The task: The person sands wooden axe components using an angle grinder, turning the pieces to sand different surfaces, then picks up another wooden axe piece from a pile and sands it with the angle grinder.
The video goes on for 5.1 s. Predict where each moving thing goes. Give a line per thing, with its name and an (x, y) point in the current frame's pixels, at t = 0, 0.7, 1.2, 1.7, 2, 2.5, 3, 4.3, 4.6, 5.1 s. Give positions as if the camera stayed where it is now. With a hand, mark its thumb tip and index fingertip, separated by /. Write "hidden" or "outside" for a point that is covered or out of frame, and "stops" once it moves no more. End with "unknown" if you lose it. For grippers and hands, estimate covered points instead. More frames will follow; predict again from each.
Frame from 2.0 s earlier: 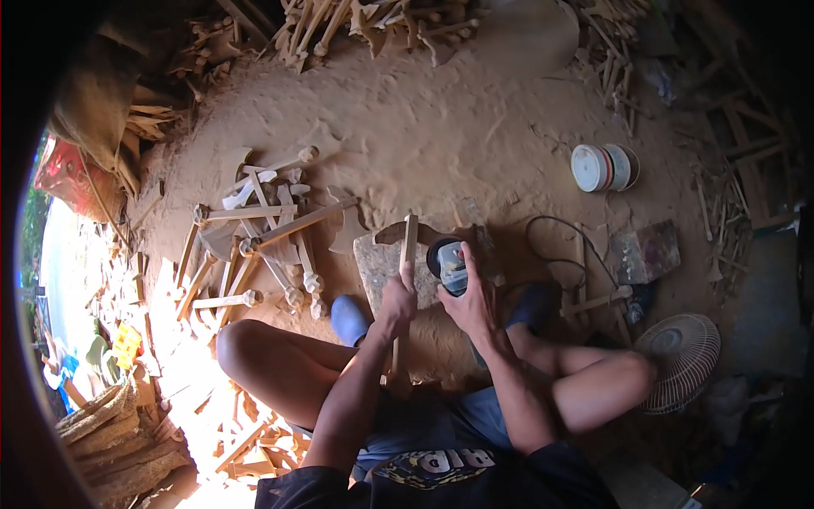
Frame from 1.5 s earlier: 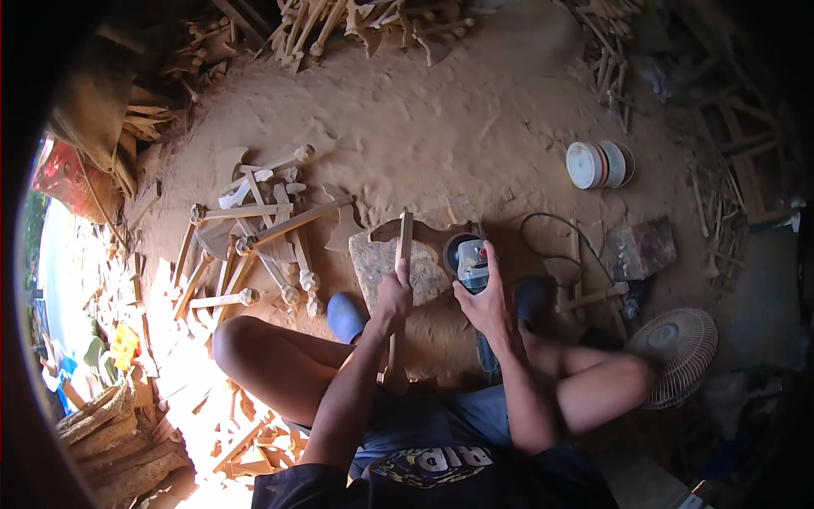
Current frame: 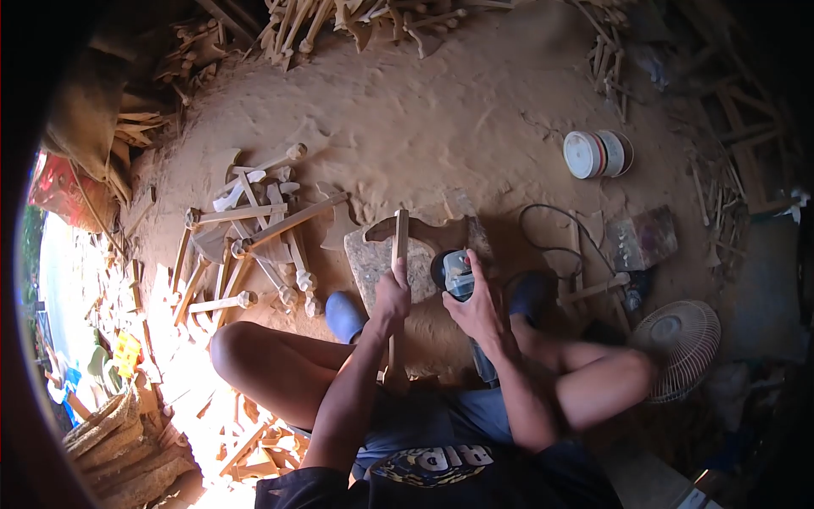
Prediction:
wooden axe with knobbed handle: (399, 253) (400, 254) (400, 253) (399, 253) (394, 238) (426, 210) (438, 231) stops
blue and silver angle grinder: (460, 282) (443, 262) (447, 268) (466, 285) (527, 269) (564, 271) (503, 284) (477, 278) (477, 272) (478, 269)
left hand: (401, 258)/(405, 285) (400, 258)/(405, 287) (400, 258)/(404, 283) (399, 257)/(402, 284) (401, 260)/(391, 251) (426, 245)/(415, 221) (429, 275)/(427, 264) stops
right hand: (448, 294)/(474, 250) (430, 276)/(456, 229) (432, 282)/(458, 236) (450, 295)/(479, 249) (508, 271)/(546, 231) (543, 271)/(587, 234) (488, 292)/(515, 249) (467, 288)/(485, 242) (466, 284)/(485, 239) (466, 277)/(485, 232)

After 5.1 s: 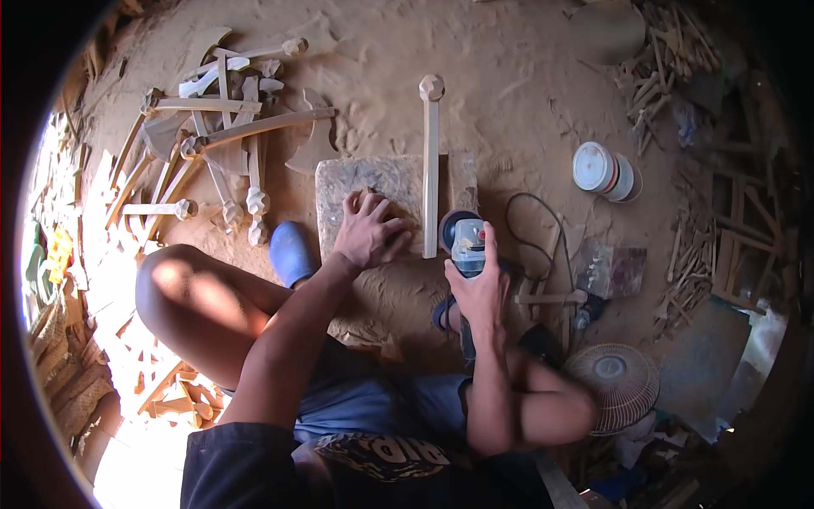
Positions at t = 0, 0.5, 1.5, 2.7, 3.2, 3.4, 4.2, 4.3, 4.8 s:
blue and silver angle grinder: (469, 258) (477, 268) (493, 252) (456, 264) (453, 259) (451, 254) (467, 261) stops
left hand: (407, 238)/(404, 226) (407, 237)/(404, 225) (409, 238)/(406, 223) (375, 213)/(361, 173) (381, 214)/(363, 173) (378, 213)/(362, 178) stops
right hand: (452, 262)/(492, 220) (460, 271)/(500, 233) (475, 258)/(514, 227) (435, 273)/(477, 226) (436, 270)/(471, 224) (439, 267)/(468, 218) (448, 267)/(489, 232) stops

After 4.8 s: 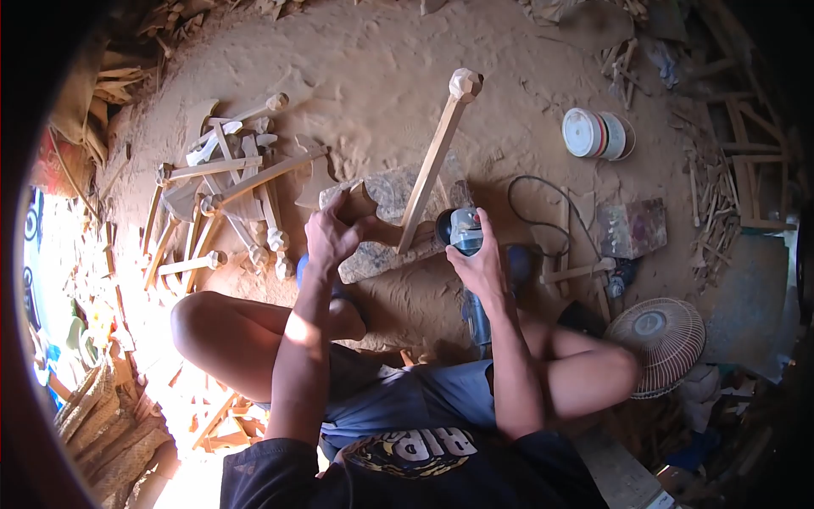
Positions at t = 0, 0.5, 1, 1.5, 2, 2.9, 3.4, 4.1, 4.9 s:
wooden axe with knobbed handle: (418, 199) (405, 198) (406, 210) (407, 210) (408, 209) (410, 214) (410, 213) (390, 178) (395, 238)
blue and silver angle grinder: (467, 242) (502, 237) (472, 271) (452, 281) (450, 278) (486, 258) (488, 266) (560, 252) (470, 243)
left hand: (369, 220)/(351, 194) (361, 217)/(342, 188) (400, 259)/(393, 234) (398, 257)/(393, 234) (396, 256)/(391, 236) (388, 252)/(389, 235) (386, 251)/(387, 237) (380, 190)/(374, 178) (379, 199)/(372, 209)
right hand: (450, 251)/(481, 211) (477, 242)/(527, 209) (458, 282)/(485, 236) (442, 293)/(457, 247) (442, 289)/(457, 245) (469, 259)/(498, 216) (469, 263)/(490, 224) (545, 247)/(587, 214) (449, 258)/(480, 201)

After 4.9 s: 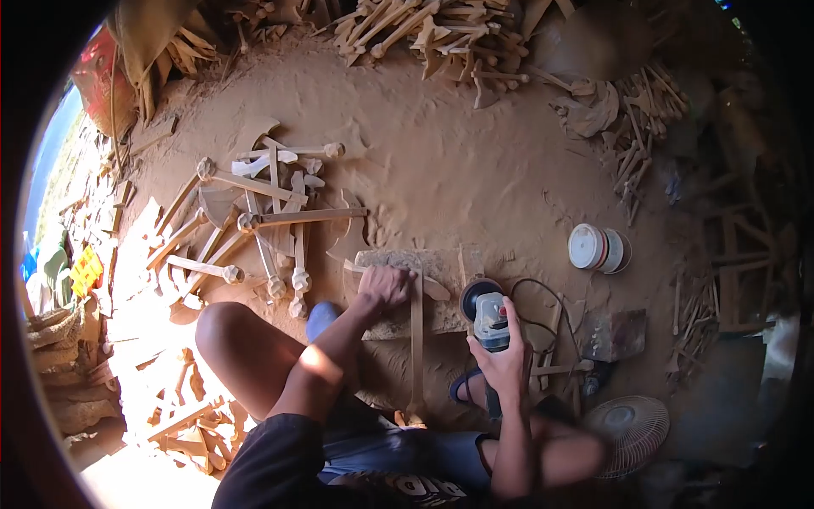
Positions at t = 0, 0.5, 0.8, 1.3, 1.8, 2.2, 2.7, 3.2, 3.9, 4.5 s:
blue and silver angle grinder: (492, 331) (449, 296) (446, 295) (456, 309) (446, 309) (443, 300) (458, 302) (467, 322) (463, 278) (466, 281)
right hand: (473, 340)/(507, 299) (436, 305)/(458, 265) (433, 307)/(455, 267) (442, 316)/(467, 278) (431, 317)/(457, 277) (430, 311)/(454, 272) (442, 307)/(473, 273) (450, 326)/(484, 295) (446, 282)/(460, 243) (448, 284)/(459, 249)

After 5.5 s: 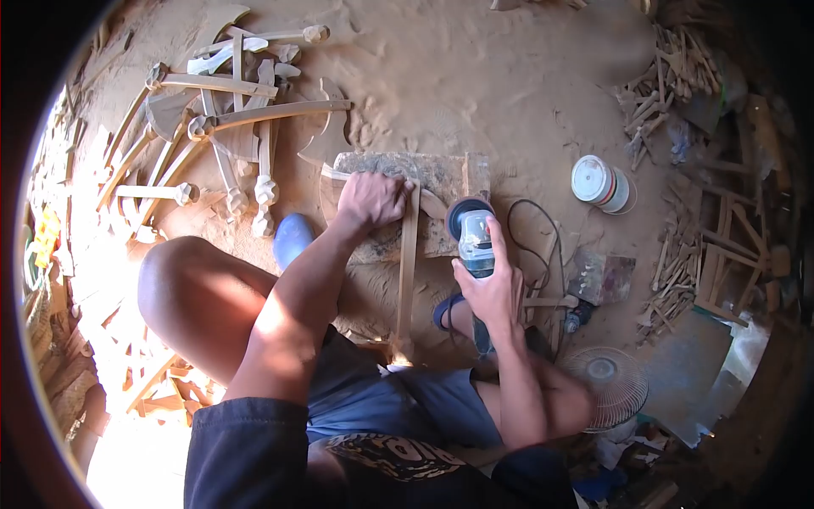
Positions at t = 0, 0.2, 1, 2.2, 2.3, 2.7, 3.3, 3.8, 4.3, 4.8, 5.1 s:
wooden axe with knobbed handle: (410, 235) (409, 236) (409, 236) (409, 234) (409, 234) (409, 234) (411, 232) (417, 225) (405, 210) stops
blue and silver angle grinder: (477, 255) (450, 254) (438, 257) (460, 265) (464, 266) (487, 263) (523, 285) (604, 315) (599, 316) (482, 280) (463, 276)
left hand: (411, 184)/(391, 193) (411, 184)/(392, 193) (411, 185)/(391, 195) (410, 185)/(392, 192) (411, 184)/(392, 192) (411, 185)/(392, 193) (413, 186)/(396, 191) (419, 272)/(412, 239) (392, 209)/(423, 199) (404, 200)/(380, 148) (403, 195)/(382, 145)
right hand: (458, 266)/(492, 218) (435, 267)/(459, 220) (426, 268)/(445, 223) (445, 272)/(474, 239) (448, 272)/(479, 239) (472, 261)/(499, 226) (504, 284)/(538, 248) (597, 312)/(634, 292) (587, 310)/(628, 291) (465, 294)/(493, 252) (448, 295)/(472, 249)

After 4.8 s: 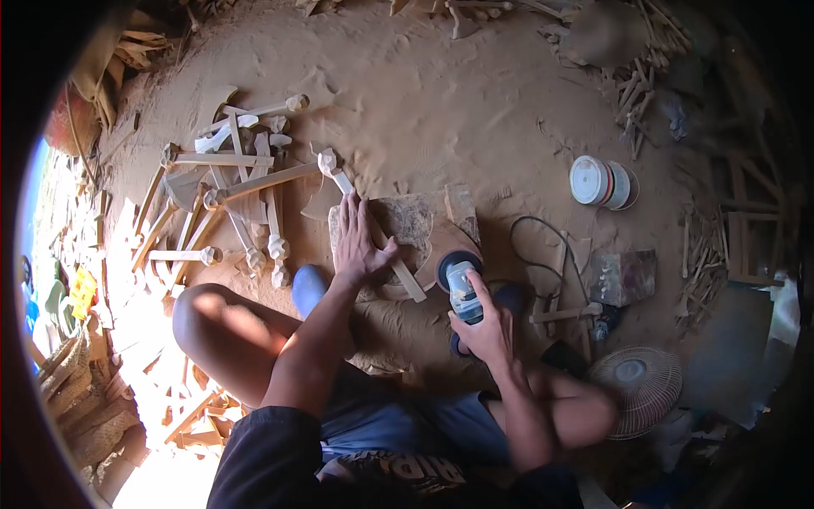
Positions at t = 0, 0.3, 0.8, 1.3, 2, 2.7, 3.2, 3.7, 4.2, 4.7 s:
wooden axe with knobbed handle: (389, 251) (388, 250) (390, 253) (390, 254) (388, 253) (390, 253) (389, 253) (389, 254) (389, 253) (437, 258)
blue and silver angle grinder: (467, 299) (449, 299) (448, 296) (484, 286) (436, 289) (482, 282) (448, 267) (453, 255) (524, 291) (563, 282)
left hand: (391, 239)/(361, 197) (389, 235)/(362, 194) (389, 235)/(363, 193) (388, 236)/(364, 193) (389, 234)/(362, 193) (389, 234)/(363, 194) (388, 236)/(364, 194) (386, 234)/(362, 193) (381, 263)/(387, 235) (438, 270)/(442, 247)
right hand: (454, 315)/(471, 271) (440, 318)/(453, 272) (439, 310)/(452, 266) (468, 292)/(497, 254) (424, 303)/(441, 256) (467, 286)/(495, 252) (433, 279)/(458, 235) (440, 261)/(464, 223) (512, 282)/(548, 271) (551, 271)/(586, 270)

